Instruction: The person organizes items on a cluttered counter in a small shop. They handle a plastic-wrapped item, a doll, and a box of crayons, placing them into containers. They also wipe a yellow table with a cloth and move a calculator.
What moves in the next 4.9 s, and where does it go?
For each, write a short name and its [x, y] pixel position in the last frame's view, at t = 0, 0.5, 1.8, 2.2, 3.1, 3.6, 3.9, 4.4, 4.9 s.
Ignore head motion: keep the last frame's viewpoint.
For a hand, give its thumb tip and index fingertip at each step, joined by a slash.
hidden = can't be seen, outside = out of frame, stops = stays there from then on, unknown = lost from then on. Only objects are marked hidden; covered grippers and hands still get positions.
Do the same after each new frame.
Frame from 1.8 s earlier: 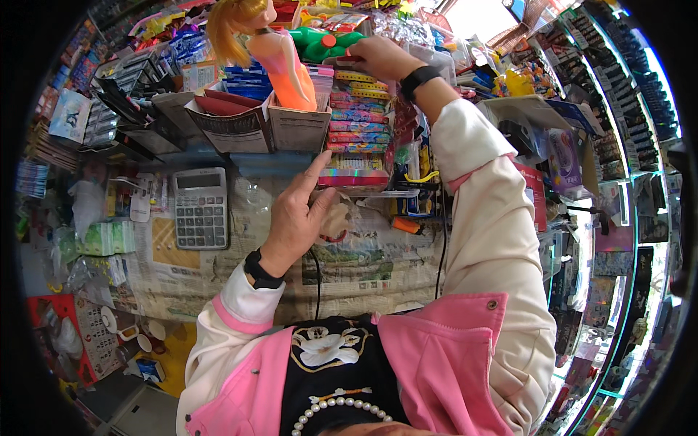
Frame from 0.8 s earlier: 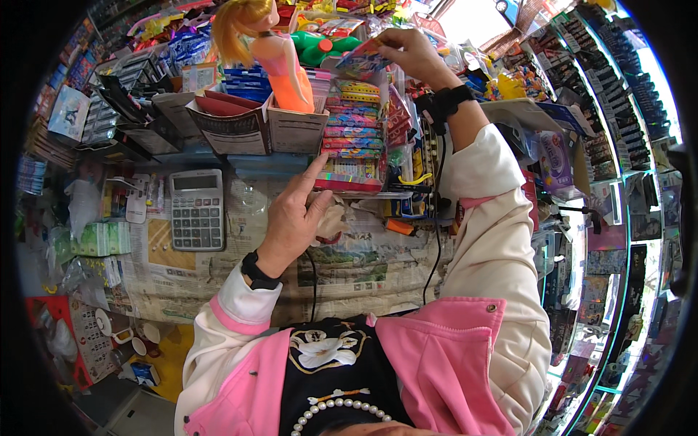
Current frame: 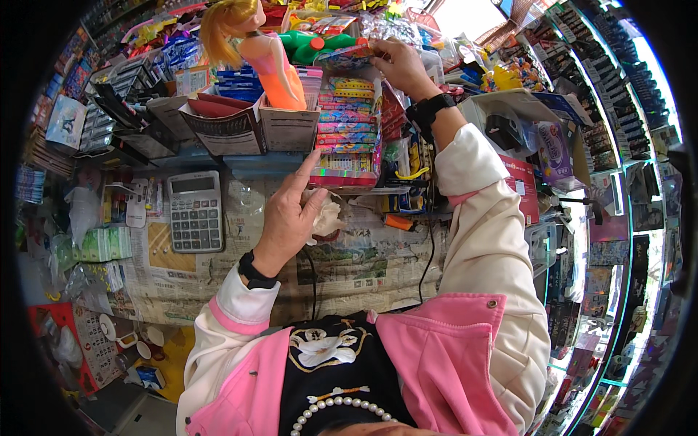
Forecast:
colorful cardboard display box of packets: [348, 125] [348, 125] [351, 130] [369, 161] [366, 311] [377, 311] [363, 289] [383, 146] [351, 113]
small colorful packet with yellow edge: [349, 53] [347, 51] [350, 75] [386, 88] hidden hidden hidden [401, 76] [356, 73]
crumpled beige cloth: [325, 216] [325, 216] [329, 220] [324, 260] hidden hidden hidden [346, 231] [332, 194]
left hand: [325, 192]/[317, 151] [324, 194]/[316, 152] [325, 193]/[302, 153] [322, 226]/[304, 179] [295, 330]/[281, 268] [300, 331]/[283, 274] [267, 312]/[257, 283] [328, 187]/[332, 180] [330, 151]/[311, 141]
right hand: [372, 58]/[371, 49] [360, 53]/[352, 39] [357, 57]/[353, 52] [398, 63]/[394, 60] [387, 332]/[399, 311] [398, 340]/[409, 335] [408, 309]/[427, 293] [377, 202]/[411, 139] [348, 148]/[371, 112]

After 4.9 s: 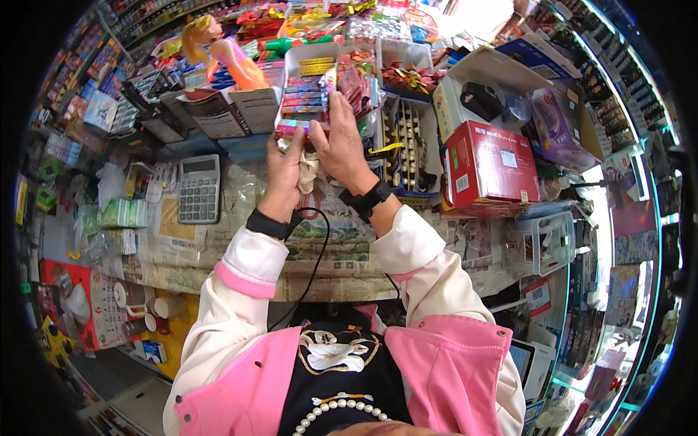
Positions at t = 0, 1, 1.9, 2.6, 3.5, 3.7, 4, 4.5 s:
colorful cardboard display box of packets: [311, 93] [304, 130] stops
crumpled beige cloth: [306, 170] [341, 236] [456, 234] [402, 295] [298, 311] [300, 268] [215, 263] [201, 283]
left hand: [298, 129]/[290, 125] [346, 226]/[358, 224] [380, 286]/[384, 280] [358, 279]/[360, 269] [246, 337]/[249, 330] [235, 342]/[239, 336] [227, 354]/[230, 348] [221, 374]/[223, 368]
right hand: [314, 124]/[337, 93] [353, 268]/[361, 239] [467, 240]/[468, 232] [422, 301]/[419, 291] [319, 303]/[307, 297] [303, 300]/[291, 291] [220, 276]/[213, 268] [208, 296]/[206, 294]

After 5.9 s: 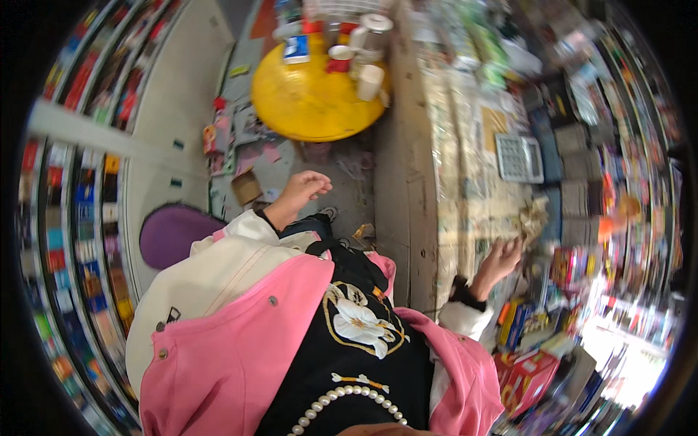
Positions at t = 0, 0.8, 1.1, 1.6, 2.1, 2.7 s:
left hand: [322, 181]/[328, 181] [235, 184]/[241, 181] [226, 164]/[232, 162] [267, 142]/[273, 142] [327, 165]/[333, 166] [360, 164]/[366, 166]
right hand: [498, 240]/[515, 236] [373, 176]/[374, 162] [363, 206]/[366, 203] [345, 259]/[348, 259] [372, 312]/[371, 308] [412, 359]/[408, 346]

